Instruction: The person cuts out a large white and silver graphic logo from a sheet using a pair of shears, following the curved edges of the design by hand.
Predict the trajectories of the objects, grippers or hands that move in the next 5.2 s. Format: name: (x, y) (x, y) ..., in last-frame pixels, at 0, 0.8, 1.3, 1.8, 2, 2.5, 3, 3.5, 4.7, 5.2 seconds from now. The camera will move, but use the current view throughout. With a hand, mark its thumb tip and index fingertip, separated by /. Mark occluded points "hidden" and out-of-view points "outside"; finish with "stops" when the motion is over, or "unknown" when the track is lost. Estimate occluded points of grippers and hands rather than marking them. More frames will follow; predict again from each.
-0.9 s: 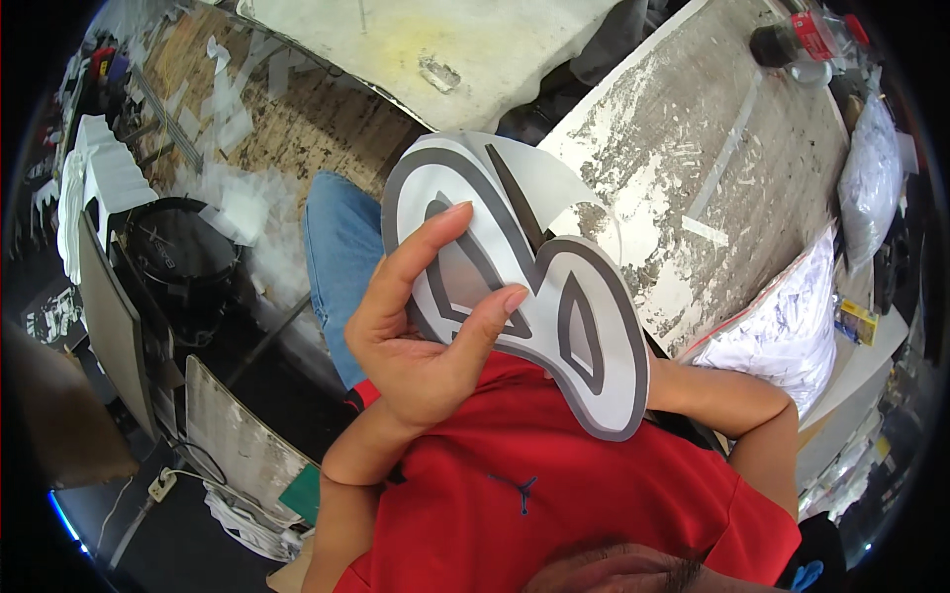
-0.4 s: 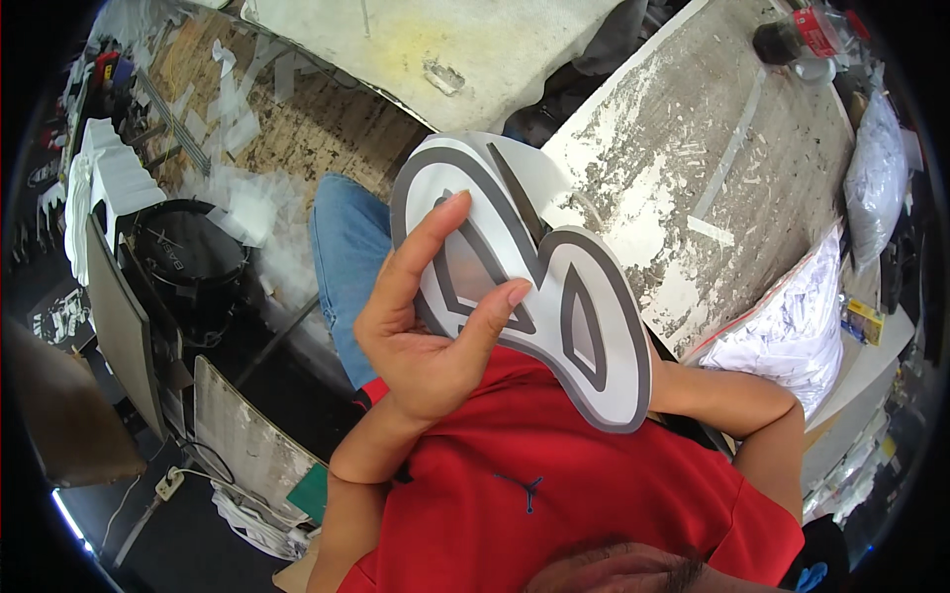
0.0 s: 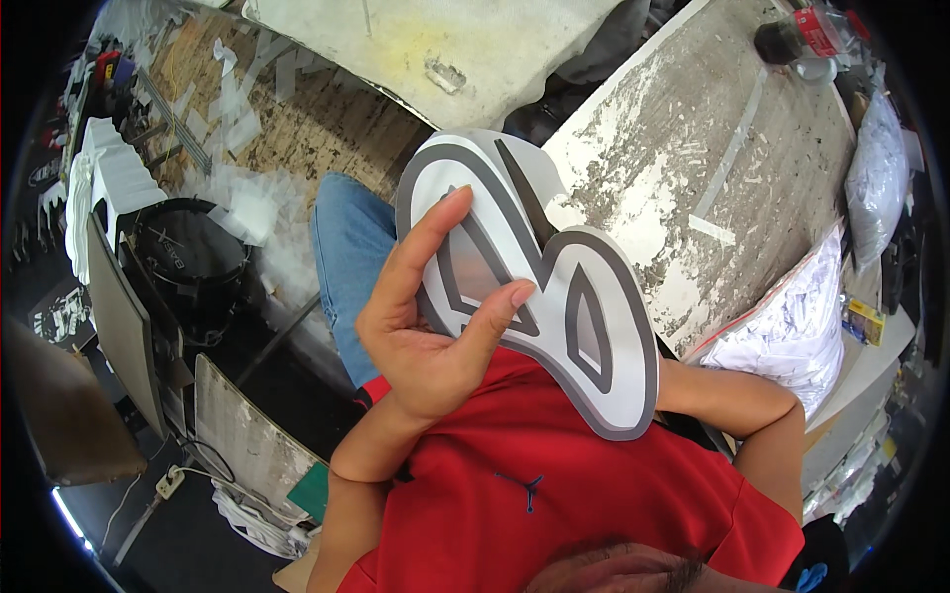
white and silver logo sheet: (531, 279) (541, 292) (544, 289) (543, 289) (541, 288) (540, 287) (539, 285) (537, 284) (546, 295) (547, 297)
large metal shears: (545, 234) (573, 249) (570, 247) (568, 250) (565, 247) (562, 244) (558, 243) (557, 244) (569, 255) (572, 256)
left hand: (525, 291)/(458, 191) (533, 294)/(489, 208) stops
right hand: (571, 384)/(564, 350) (563, 380)/(550, 309) (567, 382)/(552, 303) (567, 376)/(550, 307) (566, 370)/(551, 305) (569, 377)/(557, 301) (570, 382)/(556, 308) (566, 374)/(556, 307) (569, 376)/(554, 347) (569, 376)/(560, 345)

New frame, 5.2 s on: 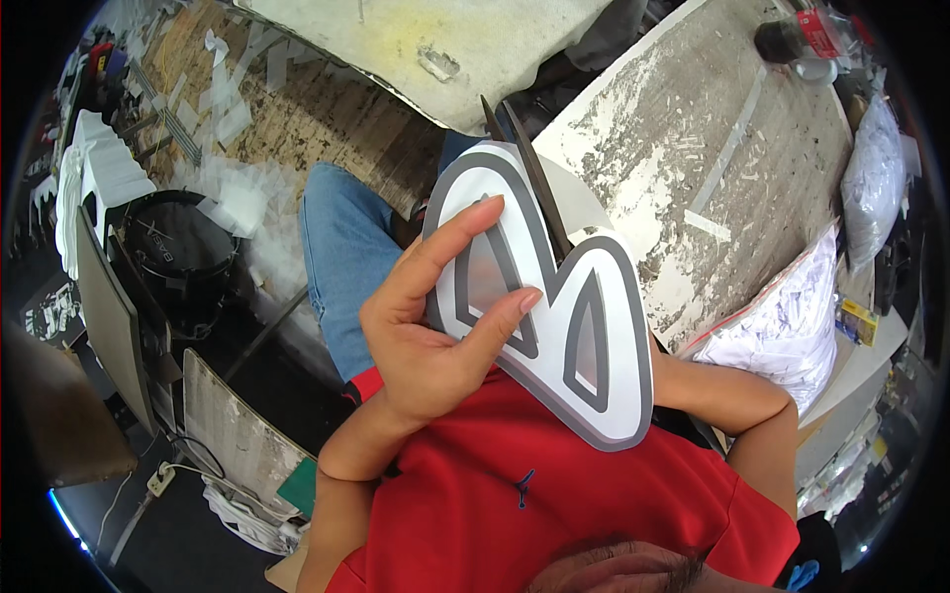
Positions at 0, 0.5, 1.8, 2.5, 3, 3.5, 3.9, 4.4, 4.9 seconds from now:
white and silver logo sheet: (539, 291) (536, 293) (533, 295) (530, 296) (524, 293) (516, 292) (508, 293) (498, 294) (482, 288)
large metal shears: (563, 249) (565, 252) (567, 261) (568, 263) (567, 266) (567, 268) (568, 272) (566, 276) (566, 280)
left hand: (526, 296)/(492, 203) (523, 295)/(493, 206) (517, 315)/(492, 217) (519, 320)/(495, 224) (519, 315)/(498, 223) (514, 317)/(494, 227) (504, 323)/(489, 229) (493, 338)/(478, 235) (476, 344)/(469, 244)
right hand: (559, 371)/(551, 339) (559, 358)/(551, 325) (561, 349)/(552, 302) (559, 359)/(552, 301) (560, 358)/(552, 297) (561, 364)/(552, 297) (562, 353)/(552, 283) (558, 364)/(553, 275) (557, 378)/(550, 277)

